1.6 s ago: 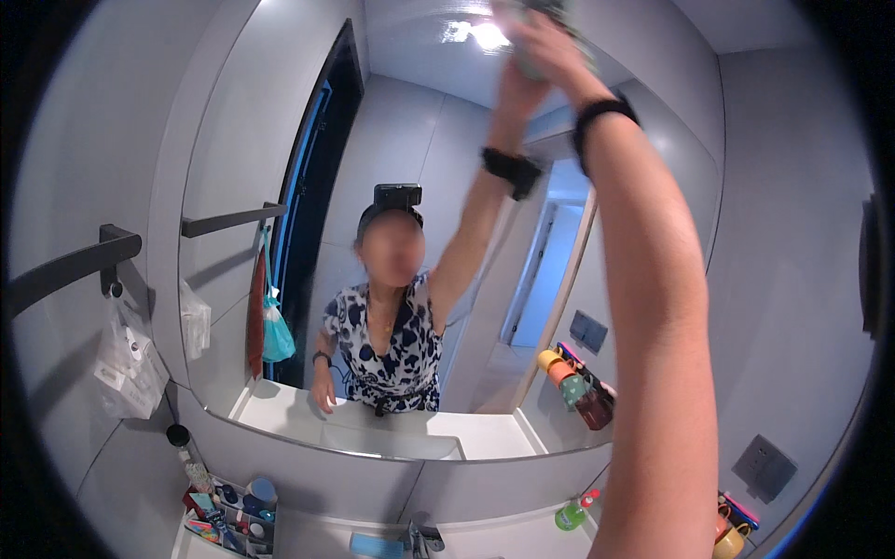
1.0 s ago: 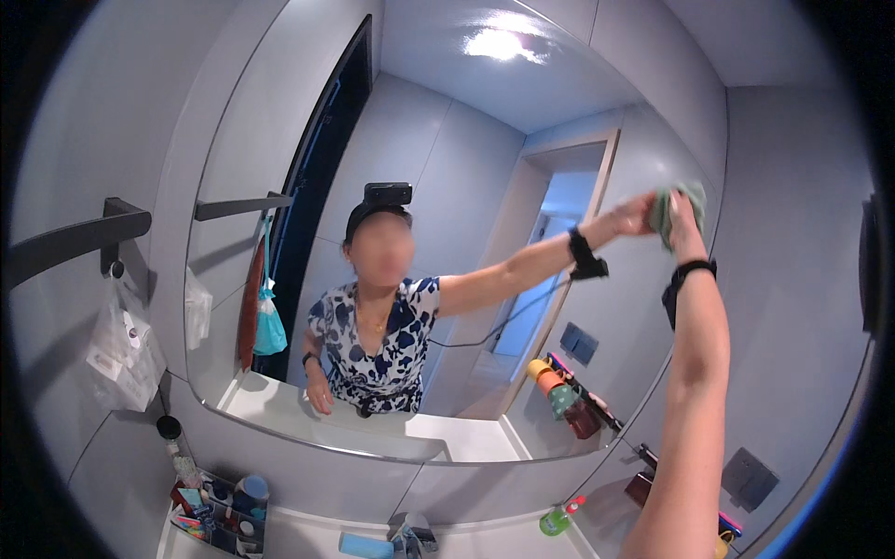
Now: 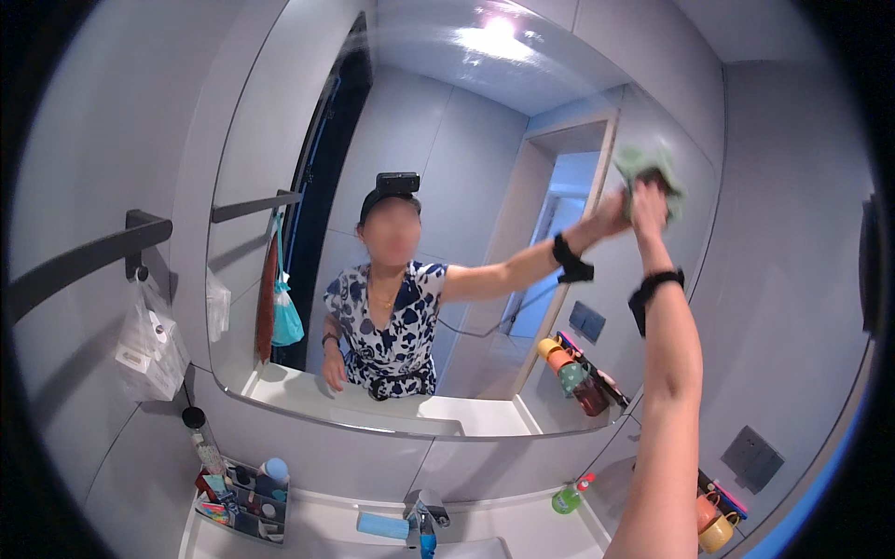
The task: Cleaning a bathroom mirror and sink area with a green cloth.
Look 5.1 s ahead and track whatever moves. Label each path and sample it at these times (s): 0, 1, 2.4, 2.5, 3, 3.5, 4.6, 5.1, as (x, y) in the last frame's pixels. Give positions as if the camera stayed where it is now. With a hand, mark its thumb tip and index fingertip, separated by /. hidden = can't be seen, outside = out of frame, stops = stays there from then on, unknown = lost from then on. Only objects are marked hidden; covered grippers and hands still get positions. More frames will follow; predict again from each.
green cleaning cloth: (649, 179) (419, 140) (543, 142) (591, 118) (655, 248) (534, 406) (257, 215) (623, 191)
right hand: (645, 204)/(648, 205) (427, 153)/(410, 140) (563, 160)/(561, 149) (597, 142)/(598, 133) (639, 258)/(641, 253) (511, 430)/(514, 414) (284, 246)/(272, 239) (609, 156)/(616, 164)

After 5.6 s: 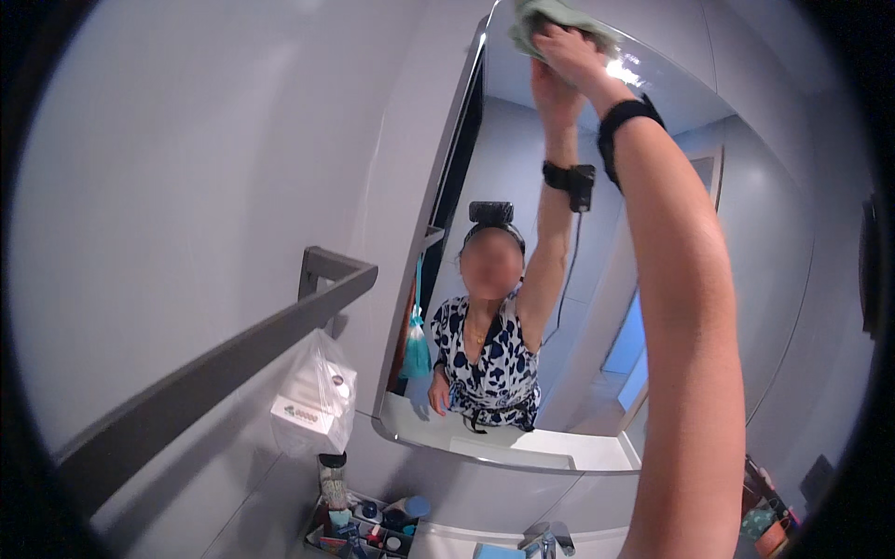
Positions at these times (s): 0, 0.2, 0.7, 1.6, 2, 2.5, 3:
green cleaning cloth: (562, 27) (498, 50) (506, 421) outside (438, 405) (546, 328) (640, 233)
left hand: outside outside outside (594, 542)/(601, 541) (427, 296)/(438, 316) (608, 356)/(602, 327) (624, 260)/(624, 239)
right hand: (523, 42)/(527, 31) (482, 87)/(474, 77) (524, 458)/(516, 453) outside outside outside outside

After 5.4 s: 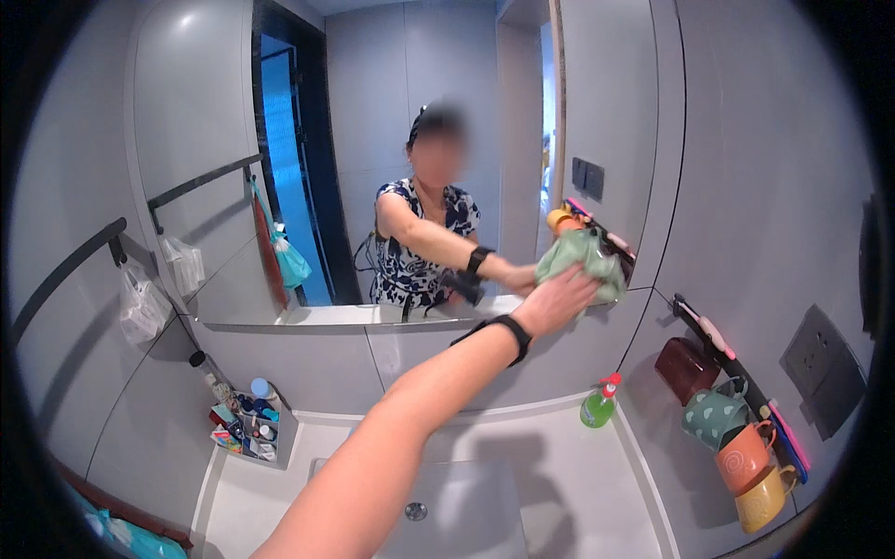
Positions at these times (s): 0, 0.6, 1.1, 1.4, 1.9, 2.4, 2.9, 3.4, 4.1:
green cleaning cloth: (580, 266) (272, 264) (331, 220) (555, 248) (268, 50) (584, 67) (631, 237) (476, 294) (175, 222)
left hand: (562, 311)/(581, 297) (265, 290)/(250, 264) (389, 266)/(381, 232) (559, 270)/(578, 247) (298, 39)/(278, 48) (623, 84)/(608, 54) (621, 287)/(639, 267) (471, 332)/(497, 313) (201, 222)/(180, 212)

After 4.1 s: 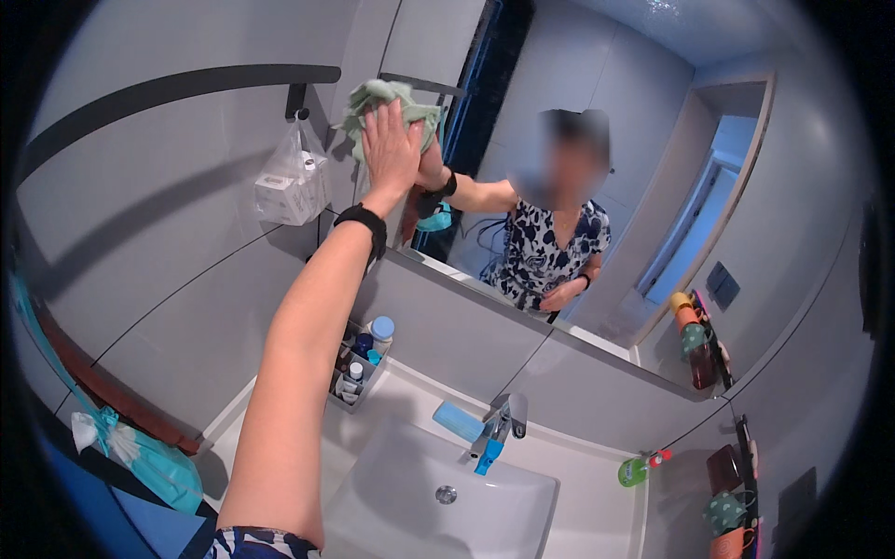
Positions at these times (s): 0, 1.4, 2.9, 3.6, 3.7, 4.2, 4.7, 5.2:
green cleaning cloth: (387, 115) (387, 154) (671, 230) (404, 59) (394, 88) (668, 316) (479, 87) (556, 76)
left hand: (424, 135)/(400, 109) (437, 162)/(410, 140) (662, 285)/(685, 268) (441, 66)/(413, 51) (433, 87)/(403, 74) (648, 336)/(669, 331) (506, 156)/(511, 121) (582, 142)/(581, 103)

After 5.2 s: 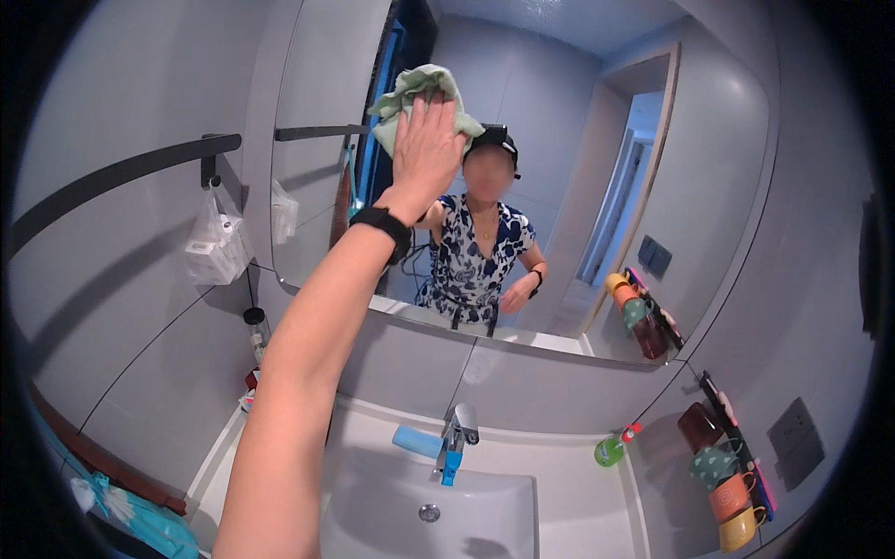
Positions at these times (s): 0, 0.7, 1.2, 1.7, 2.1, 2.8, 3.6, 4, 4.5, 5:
green cleaning cloth: (424, 106) (428, 198) (422, 205) (516, 481) (504, 419) (595, 61) (629, 361) (489, 428) (464, 421) (483, 475)
left hand: (459, 159)/(451, 124) (452, 228)/(450, 194) (447, 257)/(451, 237) (504, 450)/(510, 436) (448, 467)/(447, 433) (295, 519)/(300, 507) (314, 519)/(316, 507) (329, 530)/(332, 517) (347, 527)/(351, 515) (357, 534)/(361, 521)
right hand: outside outside outside (519, 485)/(515, 460) (567, 365)/(566, 348) (547, 76)/(551, 67) (631, 374)/(636, 368) (482, 426)/(491, 413) (464, 435)/(473, 422) (490, 460)/(495, 468)

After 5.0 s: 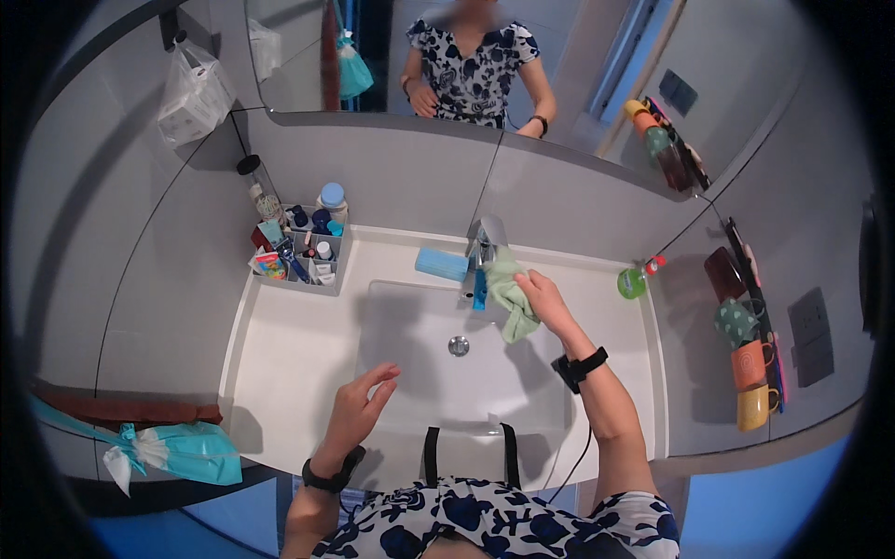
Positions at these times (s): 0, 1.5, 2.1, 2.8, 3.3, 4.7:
green cleaning cloth: (512, 296) (74, 403) hidden (142, 16) (46, 163) (117, 43)
right hand: (519, 279)/(523, 289) (431, 416)/(412, 390) (431, 412)/(416, 394) (438, 413)/(433, 393) (445, 459)/(433, 440) (454, 435)/(442, 417)

